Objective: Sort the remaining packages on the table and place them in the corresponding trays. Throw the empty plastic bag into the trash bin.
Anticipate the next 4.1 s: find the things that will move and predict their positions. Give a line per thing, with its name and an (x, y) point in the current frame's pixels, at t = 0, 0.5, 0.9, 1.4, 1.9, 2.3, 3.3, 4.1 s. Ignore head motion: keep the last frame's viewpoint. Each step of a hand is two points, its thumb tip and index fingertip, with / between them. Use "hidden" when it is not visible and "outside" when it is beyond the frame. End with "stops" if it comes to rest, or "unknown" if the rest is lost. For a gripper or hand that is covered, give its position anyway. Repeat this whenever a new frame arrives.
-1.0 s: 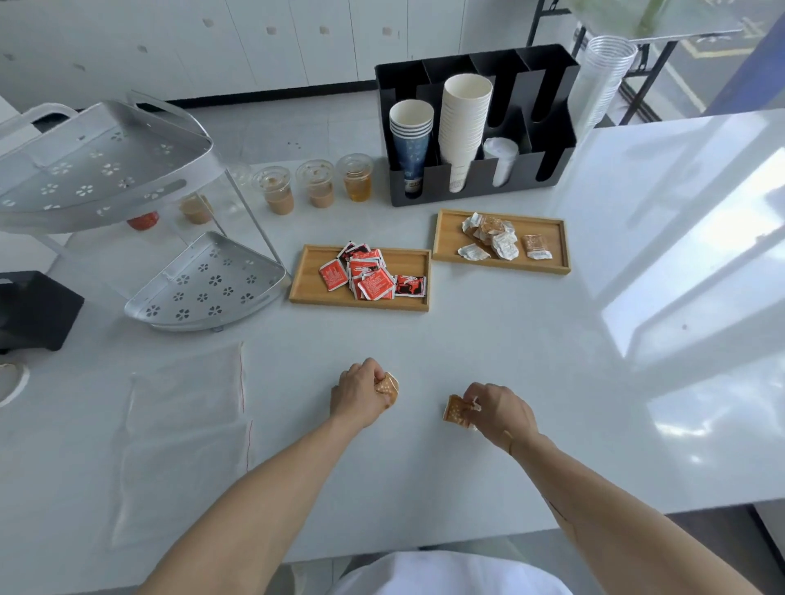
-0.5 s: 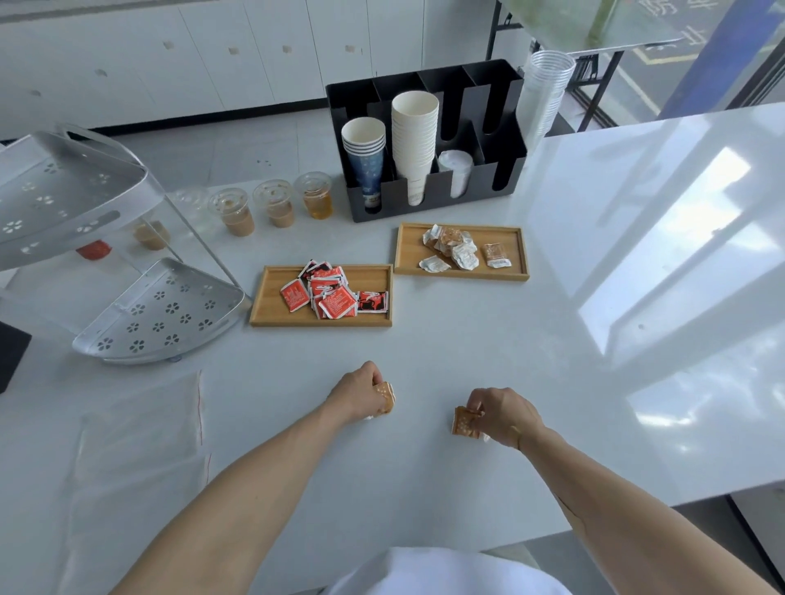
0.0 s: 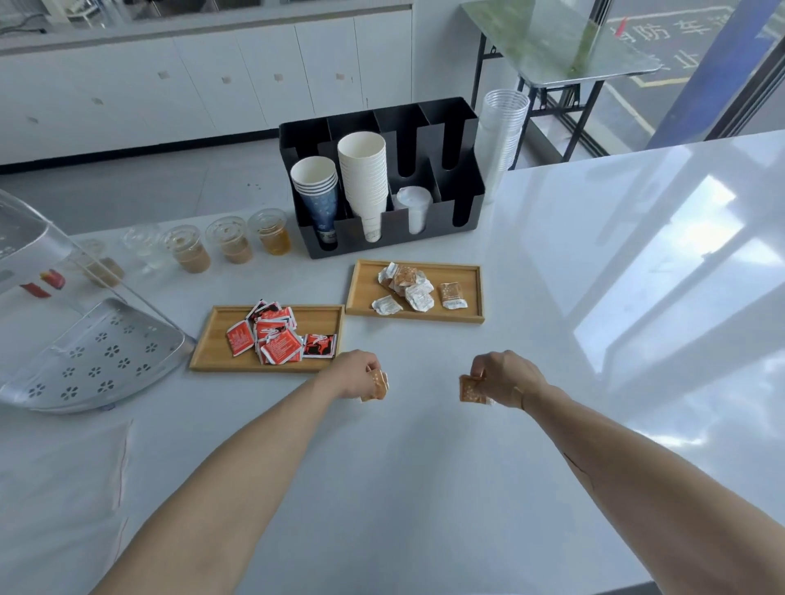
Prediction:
brown snack packet: (377, 385) (394, 307) (389, 291) (388, 291) (384, 292) (384, 292) (384, 292) hidden
brown snack packet: (472, 389) (459, 307) (448, 295) (445, 294) (448, 294) (448, 294) (448, 294) hidden
clear plastic zip bag: (51, 558) (51, 558) (51, 558) (51, 558) (51, 558) (51, 558) (51, 558) outside
clear plastic zip bag: (61, 472) (61, 472) (61, 472) (61, 472) (61, 472) (61, 472) (61, 472) (95, 474)
left hand: (376, 394)/(379, 381) (390, 307)/(396, 297) (381, 290)/(388, 284) (383, 287)/(385, 273) (382, 308)/(376, 302) (361, 382)/(351, 378) (70, 580)/(74, 571) outside
right hand: (478, 378)/(473, 376) (456, 295)/(467, 299) (444, 283)/(449, 284) (451, 284)/(448, 281) (452, 298)/(456, 300) (435, 347)/(439, 350) (200, 476)/(212, 471) (78, 470)/(96, 435)

